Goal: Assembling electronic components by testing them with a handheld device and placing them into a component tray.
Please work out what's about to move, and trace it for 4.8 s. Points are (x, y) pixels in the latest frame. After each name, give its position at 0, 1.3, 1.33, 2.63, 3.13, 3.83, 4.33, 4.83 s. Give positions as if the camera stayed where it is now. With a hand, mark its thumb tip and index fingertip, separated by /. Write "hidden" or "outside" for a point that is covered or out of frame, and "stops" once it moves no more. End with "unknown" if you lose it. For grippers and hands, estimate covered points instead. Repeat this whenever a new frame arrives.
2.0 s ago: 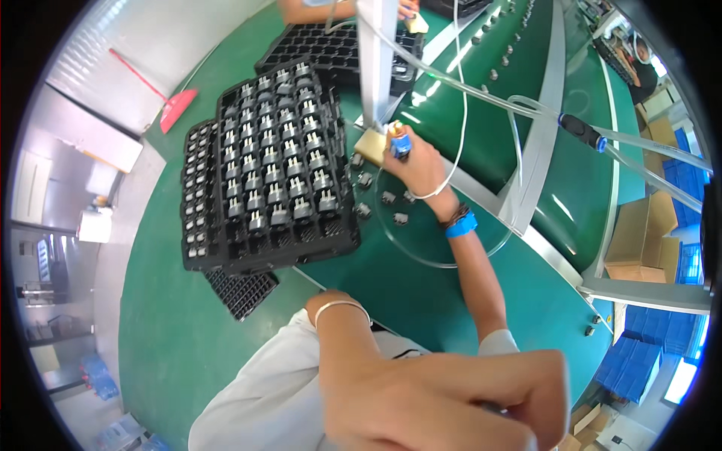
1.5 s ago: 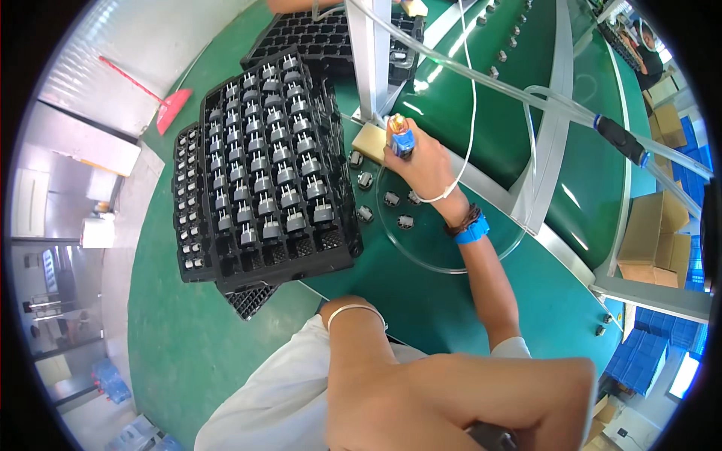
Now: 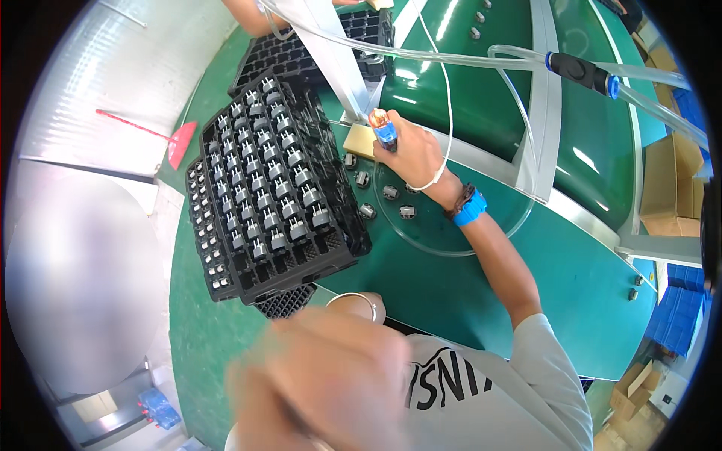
blue and amber handheld tester: (385, 131) (406, 171) (397, 179) (388, 131) (393, 123) (468, 99) (337, 164) (401, 117)
gray two-pin plug: hidden hidden hidden hidden hidden (276, 207) (317, 221) hidden
left hand: outside (361, 256)/(344, 204) (360, 258)/(341, 207) (218, 136)/(214, 124) (227, 123)/(225, 116) (272, 216)/(266, 191) (321, 237)/(306, 207) (248, 144)/(239, 125)
right hand: (378, 144)/(387, 127) (415, 141)/(373, 134) (406, 149)/(365, 141) (373, 157)/(381, 110) (377, 137)/(386, 110) (447, 93)/(450, 77) (331, 142)/(308, 155) (390, 122)/(386, 109)

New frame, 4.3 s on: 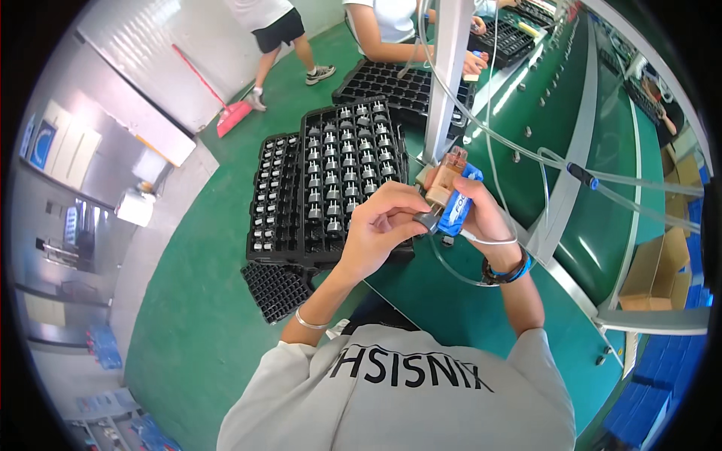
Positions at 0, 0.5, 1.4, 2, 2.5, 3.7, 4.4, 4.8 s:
blue and amber handheld tester: (451, 192) (472, 178) (494, 161) (464, 187) (454, 208) (500, 163) (461, 201) (460, 204)
gray two-pin plug: hidden hidden (338, 115) (416, 214) (428, 227) hidden hidden hidden
gray two-pin plug: hidden hidden hidden hidden hidden (359, 105) (435, 224) (437, 229)
left hand: (424, 232)/(426, 209) (367, 150)/(366, 133) (333, 111)/(340, 107) (410, 224)/(409, 200) (426, 236)/(430, 214) (353, 102)/(355, 98) (427, 229)/(431, 210) (430, 236)/(434, 218)
right hand: (458, 178)/(429, 179) (465, 179)/(462, 169) (484, 159)/(492, 152) (474, 172)/(457, 165) (455, 196)/(434, 192) (489, 161)/(497, 154) (470, 187)/(444, 180) (465, 192)/(439, 193)

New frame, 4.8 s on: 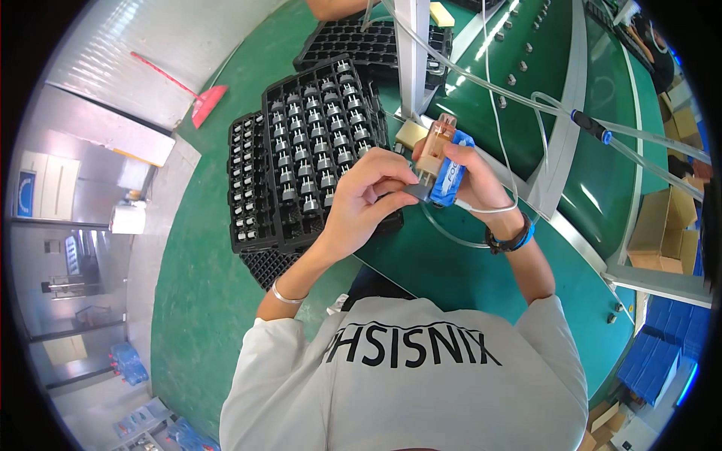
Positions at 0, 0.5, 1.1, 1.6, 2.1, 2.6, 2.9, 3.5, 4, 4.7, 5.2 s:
blue and amber handheld tester: (443, 159) (453, 132) (436, 131) (505, 103) (435, 162) (444, 150) (444, 137) (436, 135) (506, 102) (427, 183) (453, 132)
gray two-pin plug: hidden hidden (343, 62) (349, 117) (411, 200) (419, 168) hidden hidden hidden hidden hidden
gray two-pin plug: (310, 204) (310, 204) (310, 204) (310, 204) (310, 204) (310, 204) (310, 204) (308, 204) (312, 214) (403, 217) hidden
left hand: (411, 200)/(413, 178) (347, 96)/(344, 78) (343, 67)/(342, 62) (339, 111)/(351, 105) (405, 210)/(406, 186) (387, 189)/(382, 161) (318, 203)/(315, 188) (306, 211)/(306, 200) (303, 213)/(312, 204) (397, 226)/(395, 206) (336, 206)/(334, 192)
right hand: (448, 145)/(418, 149) (444, 135)/(447, 122) (422, 146)/(434, 118) (495, 102)/(506, 92) (444, 146)/(413, 143) (443, 146)/(434, 137) (435, 142)/(443, 122) (424, 156)/(436, 121) (496, 103)/(508, 89) (428, 177)/(403, 166) (445, 137)/(449, 121)

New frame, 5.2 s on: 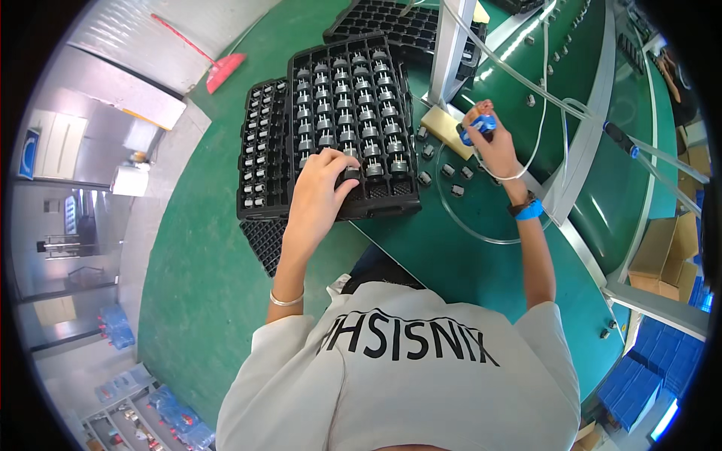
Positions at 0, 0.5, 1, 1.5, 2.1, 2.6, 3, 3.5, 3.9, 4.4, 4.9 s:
blue and amber handheld tester: (478, 124) (463, 124) (519, 104) (492, 119) (458, 163) (464, 121) (462, 122) (534, 107) (481, 140) (452, 177) (465, 121)
gray two-pin plug: (351, 173) (348, 171) (337, 177) (402, 183) (430, 185) hidden hidden hidden hidden hidden hidden
gray two-pin plug: (375, 168) (375, 168) (375, 168) hidden hidden (373, 171) (383, 176) (384, 190) (419, 188) (428, 206) hidden
left hand: (354, 181)/(354, 166) (351, 180)/(350, 166) (331, 178)/(333, 164) (399, 189)/(396, 167) (417, 196)/(405, 169) (376, 178)/(375, 166) (376, 177)/(378, 165) (378, 193)/(377, 173) (411, 200)/(406, 177) (430, 215)/(427, 190) (400, 175)/(400, 162)
right hand: (470, 128)/(475, 113) (448, 141)/(465, 107) (506, 101)/(518, 96) (494, 112)/(484, 105) (458, 155)/(441, 146) (453, 132)/(462, 113) (447, 138)/(463, 104) (519, 102)/(535, 96) (478, 128)/(466, 117) (451, 169)/(431, 161) (454, 134)/(464, 115)

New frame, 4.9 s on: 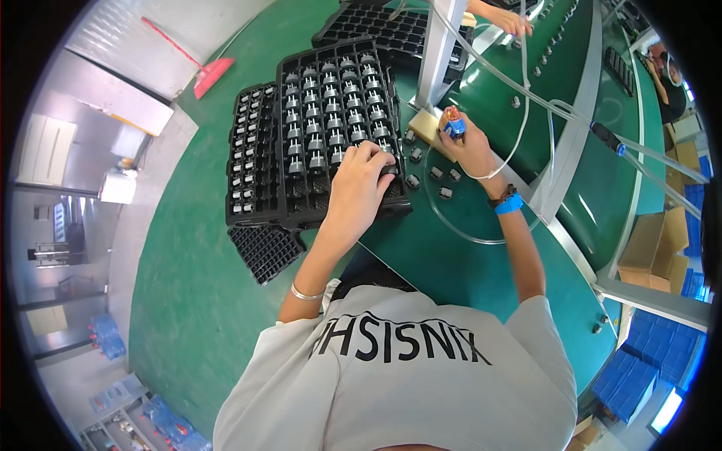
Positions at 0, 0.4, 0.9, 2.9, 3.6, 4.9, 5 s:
blue and amber handheld tester: (453, 124) (451, 125) (522, 108) (453, 125) (507, 119) (450, 126) (450, 126)
gray two-pin plug: (388, 169) (395, 168) (372, 179) hidden hidden hidden hidden
gray two-pin plug: (296, 166) (296, 166) (296, 166) (314, 163) (387, 187) hidden hidden
left hand: (389, 178)/(390, 165) (389, 173)/(391, 159) (369, 183)/(366, 166) (307, 166)/(308, 153) (377, 192)/(376, 173) (313, 166)/(312, 155) (312, 162)/(312, 152)
right hand: (442, 137)/(452, 118) (436, 139)/(451, 112) (508, 105)/(519, 100) (440, 134)/(452, 113) (493, 113)/(498, 107) (437, 143)/(452, 113) (436, 144)/(454, 110)

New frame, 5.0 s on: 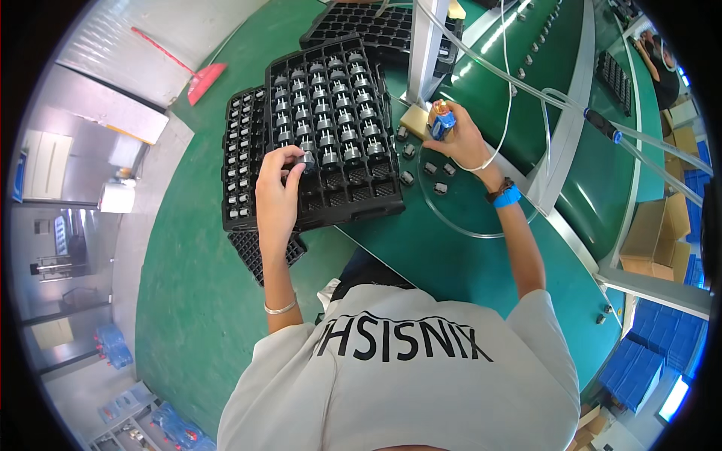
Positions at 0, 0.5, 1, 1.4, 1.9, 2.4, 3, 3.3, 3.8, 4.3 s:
blue and amber handheld tester: (441, 121) (493, 99) (475, 111) (438, 155) (453, 118) (442, 119) (510, 98) (473, 110) (434, 158) (457, 123)
gray two-pin plug: (305, 161) (306, 170) (397, 179) (418, 186) hidden hidden hidden hidden hidden hidden
gray two-pin plug: (329, 158) (329, 158) (329, 158) (329, 158) (327, 158) (330, 154) (333, 171) (380, 177) (403, 191) hidden
left hand: (303, 165)/(302, 154) (300, 173)/(300, 158) (388, 188)/(385, 168) (413, 195)/(414, 175) (327, 167)/(326, 151) (324, 163)/(323, 150) (333, 174)/(325, 157) (377, 185)/(370, 164) (401, 199)/(401, 180) (362, 163)/(358, 145)
right hand: (428, 139)/(445, 103) (482, 99)/(494, 89) (472, 109)/(467, 102) (440, 145)/(416, 143) (445, 124)/(452, 108) (430, 136)/(444, 105) (499, 98)/(514, 88) (467, 107)/(465, 98) (429, 154)/(408, 146) (448, 125)/(450, 110)

